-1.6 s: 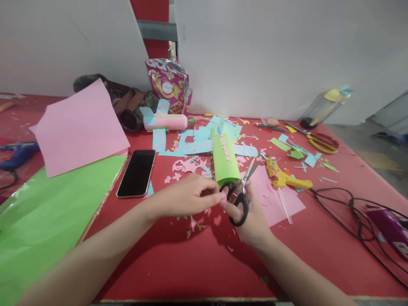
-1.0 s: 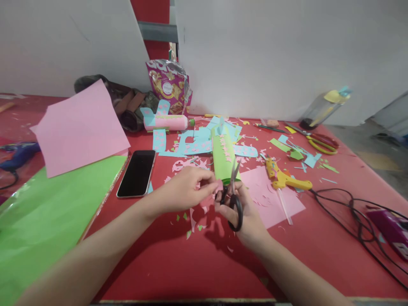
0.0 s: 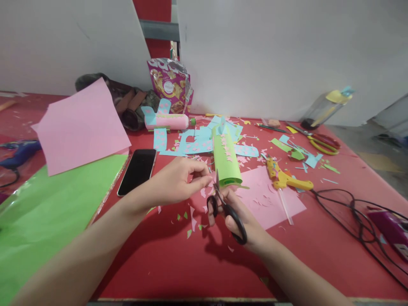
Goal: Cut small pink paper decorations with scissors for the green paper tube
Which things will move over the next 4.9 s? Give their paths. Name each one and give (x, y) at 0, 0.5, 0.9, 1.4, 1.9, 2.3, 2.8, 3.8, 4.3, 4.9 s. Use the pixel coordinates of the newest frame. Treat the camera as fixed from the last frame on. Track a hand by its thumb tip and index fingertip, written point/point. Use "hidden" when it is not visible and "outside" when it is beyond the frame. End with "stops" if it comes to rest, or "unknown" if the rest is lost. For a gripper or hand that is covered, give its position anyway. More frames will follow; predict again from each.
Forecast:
black-handled scissors: (221, 199) (222, 196) (238, 191) (241, 187) (242, 187) (242, 187) (232, 190) (221, 197) stops
small pink paper piece: (213, 178) (213, 176) (218, 204) (220, 200) (222, 198) (223, 198) (215, 177) stops
left hand: (212, 178)/(201, 189) (210, 177)/(200, 187) (218, 204)/(204, 215) (215, 196)/(206, 208) (222, 198)/(214, 207) (223, 198)/(212, 208) (215, 178)/(205, 189) (215, 177)/(207, 187) stops
right hand: (228, 219)/(223, 207) (225, 214)/(226, 204) (218, 204)/(234, 195) (221, 199)/(238, 193) (223, 197)/(239, 191) (223, 197)/(240, 192) (219, 204)/(233, 194) (228, 218)/(224, 204) (232, 219)/(223, 203) (233, 219)/(223, 205)

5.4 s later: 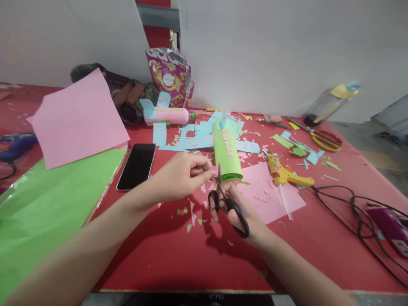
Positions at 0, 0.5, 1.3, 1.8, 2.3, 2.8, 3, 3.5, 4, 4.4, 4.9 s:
left hand: (216, 174)/(205, 184) (215, 174)/(204, 183) (217, 173)/(206, 184) (221, 172)/(207, 183) (220, 170)/(212, 183) (223, 170)/(213, 186) (224, 170)/(217, 188) (226, 170)/(222, 193) (226, 171)/(219, 193) (225, 173)/(219, 195) (225, 176)/(214, 193)
right hand: (233, 214)/(225, 201) (227, 209)/(225, 202) (229, 209)/(225, 202) (228, 206)/(226, 201) (230, 205)/(227, 200) (232, 203)/(228, 197) (233, 204)/(227, 198) (233, 202)/(226, 198) (232, 202)/(226, 199) (230, 203)/(225, 198) (227, 203)/(224, 200)

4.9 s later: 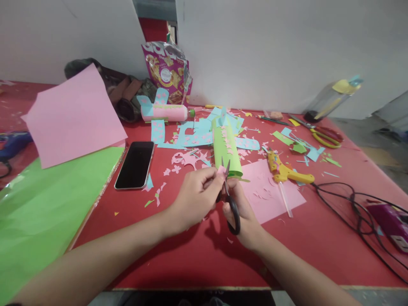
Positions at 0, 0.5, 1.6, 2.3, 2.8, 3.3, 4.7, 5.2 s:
black-handled scissors: (226, 189) (225, 188) (245, 181) (247, 180) (247, 180) (248, 179) (222, 187) (222, 187)
small pink paper piece: (221, 171) (221, 171) (222, 195) (225, 188) (225, 187) (223, 187) (216, 165) (217, 166)
left hand: (224, 174)/(214, 191) (225, 171)/(214, 190) (218, 200)/(205, 201) (221, 185)/(218, 194) (229, 186)/(217, 199) (225, 186)/(214, 198) (214, 166)/(210, 176) (215, 168)/(211, 178)
right hand: (226, 201)/(223, 198) (220, 201)/(224, 197) (222, 194)/(240, 182) (226, 189)/(243, 180) (226, 188)/(244, 180) (227, 187)/(246, 179) (230, 204)/(225, 198) (231, 203)/(225, 198)

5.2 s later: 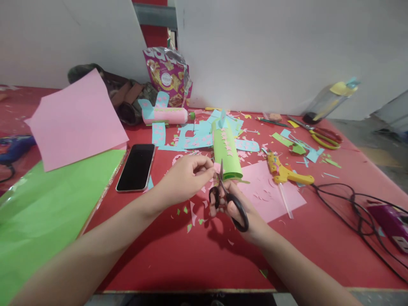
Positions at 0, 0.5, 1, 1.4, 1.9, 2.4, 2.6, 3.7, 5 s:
left hand: (215, 170)/(211, 179) (213, 171)/(208, 181) (214, 169)/(208, 179) (214, 169)/(206, 179) (216, 172)/(205, 182) (215, 171)/(211, 182) (217, 172)/(212, 183) (220, 173)/(215, 189) (218, 174)/(213, 189)
right hand: (231, 204)/(225, 199) (230, 202)/(226, 199) (227, 201)/(226, 199) (225, 202)/(227, 201) (222, 201)/(227, 201) (221, 202)/(226, 201) (223, 202)/(227, 200) (223, 200)/(226, 198) (218, 201)/(224, 200)

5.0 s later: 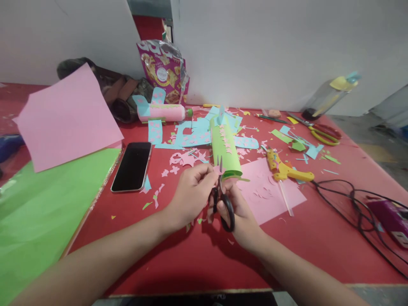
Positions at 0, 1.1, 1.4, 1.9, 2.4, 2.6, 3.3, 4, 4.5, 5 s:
black-handled scissors: (221, 189) (246, 180) (248, 178) (253, 177) (254, 177) (242, 180) (223, 189) (222, 190) stops
small pink paper piece: (217, 170) (223, 194) (222, 186) (228, 186) (228, 187) (222, 173) (216, 165) (216, 168) (213, 168) (212, 168)
left hand: (218, 173)/(212, 188) (220, 193)/(211, 203) (216, 183)/(213, 193) (229, 185)/(223, 196) (231, 183)/(225, 195) (225, 171)/(217, 184) (217, 163)/(211, 176) (217, 166)/(212, 179) (216, 168)/(208, 180) (213, 168)/(203, 180)
right hand: (218, 200)/(224, 199) (223, 191)/(239, 182) (226, 188)/(243, 180) (231, 186)/(246, 179) (231, 185)/(248, 178) (228, 190)/(240, 184) (229, 206)/(226, 197) (228, 207)/(224, 198) (228, 205)/(225, 199) (225, 205)/(226, 200)

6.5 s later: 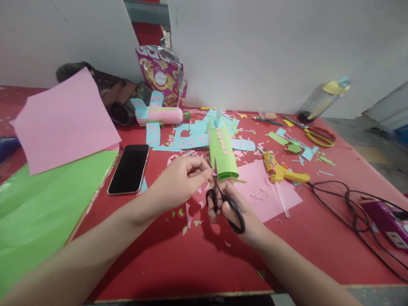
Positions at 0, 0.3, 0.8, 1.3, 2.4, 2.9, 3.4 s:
black-handled scissors: (218, 190) (219, 188) (219, 187) (219, 188) (204, 196) (209, 203) (209, 203)
small pink paper piece: (213, 172) (215, 171) (216, 172) (216, 172) (201, 152) (216, 188) (218, 187)
left hand: (213, 170)/(206, 183) (216, 170)/(209, 185) (218, 170)/(212, 187) (218, 170)/(211, 188) (202, 154)/(199, 164) (218, 187)/(210, 196) (219, 187)/(211, 196)
right hand: (223, 203)/(223, 201) (224, 203)/(223, 200) (223, 202)/(222, 199) (220, 203)/(223, 199) (213, 203)/(208, 200) (216, 193)/(214, 193) (218, 189)/(220, 194)

